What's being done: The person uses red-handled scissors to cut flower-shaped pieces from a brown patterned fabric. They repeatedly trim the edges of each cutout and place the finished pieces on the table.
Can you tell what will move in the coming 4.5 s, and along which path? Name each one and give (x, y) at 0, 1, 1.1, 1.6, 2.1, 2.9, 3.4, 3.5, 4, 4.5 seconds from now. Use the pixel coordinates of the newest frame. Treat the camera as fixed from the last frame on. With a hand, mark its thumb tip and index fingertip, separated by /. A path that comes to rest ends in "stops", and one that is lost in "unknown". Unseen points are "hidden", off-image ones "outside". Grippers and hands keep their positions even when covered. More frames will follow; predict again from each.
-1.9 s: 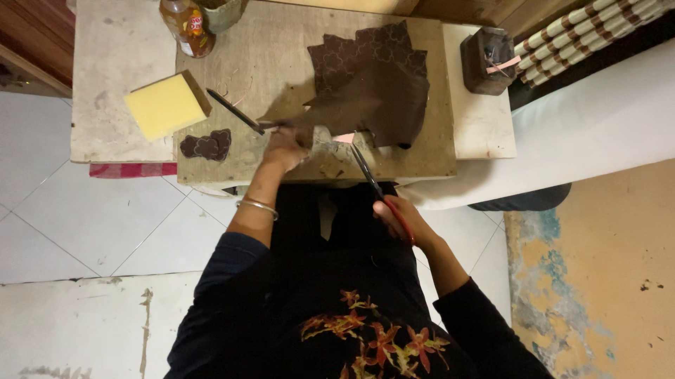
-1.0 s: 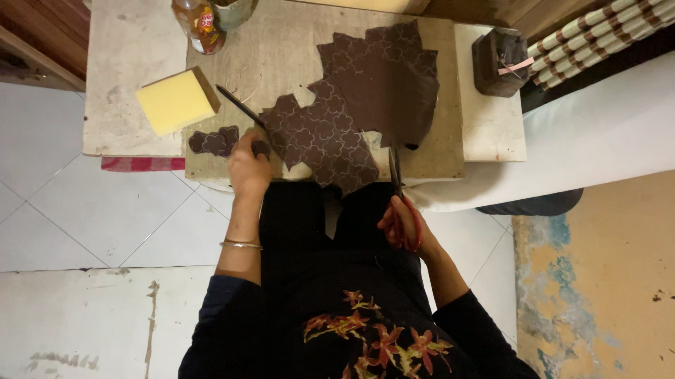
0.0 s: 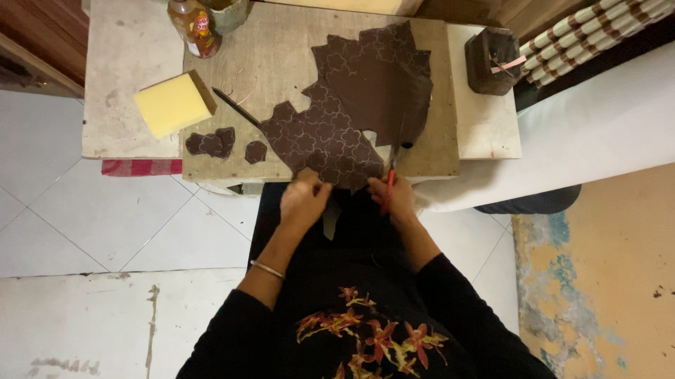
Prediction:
red-handled scissors: (391, 174) (374, 199) (380, 205) (390, 212) (377, 225) (378, 219) (379, 218) (380, 219) (385, 222) (386, 223)
brown flower-patterned fabric sheet: (322, 138) (320, 140) (321, 140) (330, 131) (323, 131) (323, 148) (322, 148) (322, 148) (330, 151) (332, 149)
left hand: (332, 183)/(323, 185) (353, 182)/(355, 180) (348, 180)/(353, 179) (350, 154)/(350, 153) (349, 168)/(347, 159) (356, 181)/(350, 169) (354, 183)/(350, 172) (355, 184)/(351, 173) (356, 192)/(350, 176) (351, 195)/(347, 175)
right hand: (365, 170)/(374, 174) (359, 208)/(359, 218) (366, 211)/(366, 220) (378, 227)/(378, 229) (366, 247)/(369, 231) (376, 250)/(378, 240) (380, 251)/(384, 242) (381, 252)/(387, 243) (379, 249)/(390, 242) (385, 255)/(397, 248)

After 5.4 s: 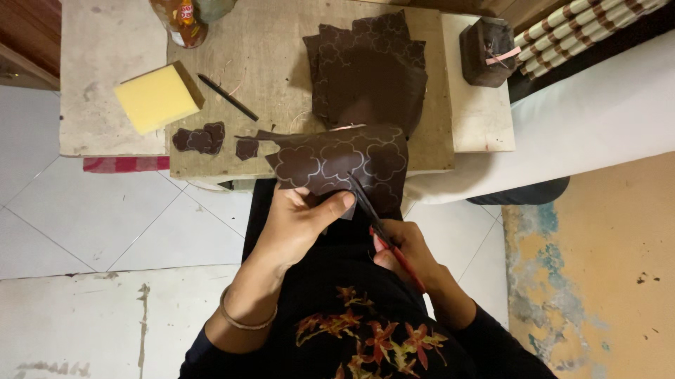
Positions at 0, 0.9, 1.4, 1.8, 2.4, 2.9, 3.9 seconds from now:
red-handled scissors: (379, 227) (421, 246) (419, 230) (418, 235) (413, 232) (414, 231) (405, 229)
brown flower-patterned fabric sheet: (340, 163) (315, 149) (342, 171) (362, 178) (367, 184) (373, 183) (379, 178)
left hand: (351, 195)/(349, 180) (328, 180)/(325, 157) (346, 199)/(349, 171) (360, 216)/(363, 196) (365, 226)/(369, 200) (365, 228)/(369, 207) (372, 220)/(376, 206)
right hand: (377, 258)/(386, 251) (443, 287)/(420, 267) (432, 263)/(432, 256) (437, 270)/(425, 255) (435, 270)/(428, 250) (435, 269)/(425, 249) (438, 263)/(389, 225)

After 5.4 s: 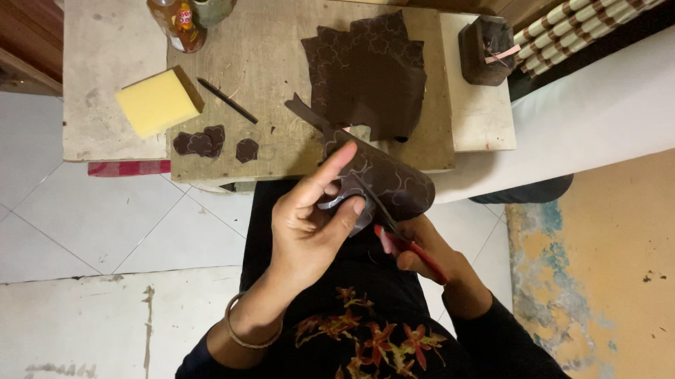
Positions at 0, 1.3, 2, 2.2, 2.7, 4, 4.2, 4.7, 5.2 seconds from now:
red-handled scissors: (392, 226) (400, 226) (403, 221) (403, 222) (403, 222) (402, 218) (408, 207) (398, 206) (390, 185)
brown flower-patterned fabric sheet: (380, 177) (390, 187) (395, 189) (393, 189) (394, 190) (361, 178) (310, 109) (285, 90) (285, 90)
small brown flower cutout: hidden hidden hidden hidden hidden (324, 195) (305, 122) (301, 145) (359, 186)
left hand: (363, 204)/(349, 146) (356, 215)/(366, 152) (351, 218)/(369, 156) (352, 218)/(371, 155) (349, 218)/(371, 154) (326, 200)/(342, 143) (316, 134)/(304, 82) (317, 140)/(301, 123) (349, 183)/(344, 179)
right hand: (410, 264)/(379, 234) (429, 266)/(396, 219) (420, 253)/(394, 204) (448, 243)/(394, 207) (480, 245)/(406, 203) (425, 248)/(408, 241) (427, 240)/(407, 228) (402, 224)/(394, 229) (367, 199)/(364, 189)

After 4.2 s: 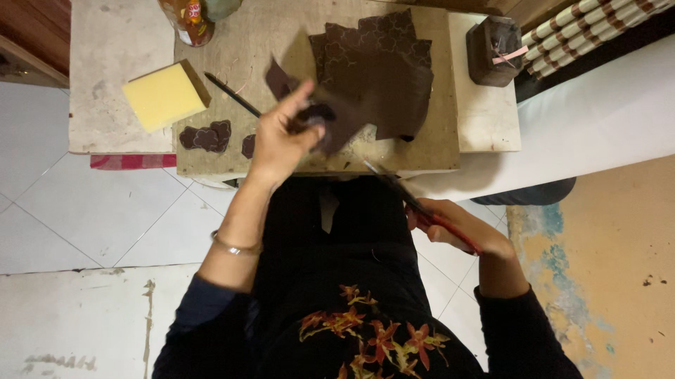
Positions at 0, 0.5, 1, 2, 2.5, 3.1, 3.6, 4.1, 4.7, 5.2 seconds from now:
red-handled scissors: (416, 205) (405, 205) (398, 184) (371, 213) (369, 215) (370, 214) (380, 210) (370, 214) stops
brown flower-patterned fabric sheet: (322, 105) (295, 85) stops
small brown flower cutout: (314, 119) (308, 142) (367, 184) (336, 186) (339, 189) (341, 190) (334, 183) (339, 186) stops
left hand: (325, 131)/(315, 78) (325, 137)/(309, 119) (358, 181)/(353, 176) (343, 186)/(341, 187) (350, 188)/(346, 190) (350, 189)/(350, 190) (336, 185)/(330, 175) (341, 185)/(331, 188) (346, 188)/(335, 191) (344, 190)/(335, 190)
right hand: (435, 239)/(413, 227) (409, 223)/(400, 228) (375, 197)/(371, 186) (366, 250)/(357, 227) (369, 251)/(362, 232) (381, 254)/(372, 245) (373, 245)/(360, 211) (370, 254)/(354, 224) (377, 256)/(359, 230) (393, 255)/(364, 237)

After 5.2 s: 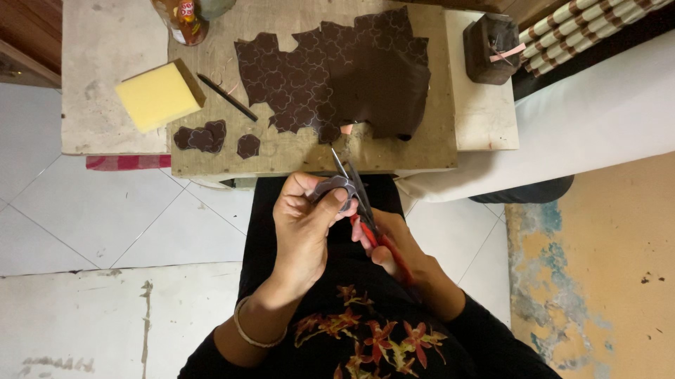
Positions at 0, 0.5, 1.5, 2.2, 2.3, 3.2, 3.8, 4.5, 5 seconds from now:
red-handled scissors: (366, 214) (366, 214) (393, 205) (390, 182) (388, 182) (399, 195) (395, 195) (376, 204) (370, 222)
small brown flower cutout: (248, 145) (248, 145) (248, 145) (248, 145) (248, 145) (248, 145) (248, 145) (303, 157) (338, 190)
small brown flower cutout: (333, 192) (329, 191) (351, 191) (358, 192) (355, 191) (187, 145) (190, 143) stops
left hand: (338, 191)/(329, 192) (337, 190)/(326, 190) (348, 203)/(349, 179) (340, 183)/(351, 185) (328, 183)/(349, 188) (188, 144)/(173, 124) (222, 135)/(211, 114) (303, 159)/(302, 146) (345, 194)/(338, 183)
right hand: (388, 256)/(360, 237) (387, 257)/(369, 243) (368, 221)/(367, 199) (367, 196)/(363, 205) (364, 196)/(362, 199) (384, 201)/(382, 205) (380, 206)/(380, 209) (366, 221)/(359, 210) (371, 259)/(363, 240)

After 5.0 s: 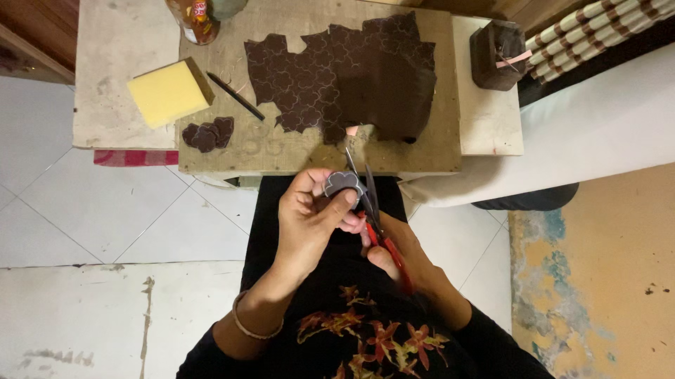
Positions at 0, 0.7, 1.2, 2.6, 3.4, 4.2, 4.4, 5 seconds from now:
small brown flower cutout: (343, 187) (345, 193) (345, 193) (340, 194) (344, 194) (346, 206) (345, 208) (344, 212)
left hand: (350, 192)/(343, 181) (357, 201)/(348, 185) (356, 200)/(348, 185) (349, 201)/(349, 197) (350, 203)/(348, 191) (351, 206)/(349, 211) (350, 208)/(346, 216) (350, 210)/(346, 221)
right hand: (373, 256)/(366, 239) (401, 265)/(376, 255) (400, 263)/(375, 252) (397, 256)/(386, 249) (396, 259)/(376, 233) (403, 267)/(375, 240) (402, 271)/(375, 244) (403, 270)/(382, 253)

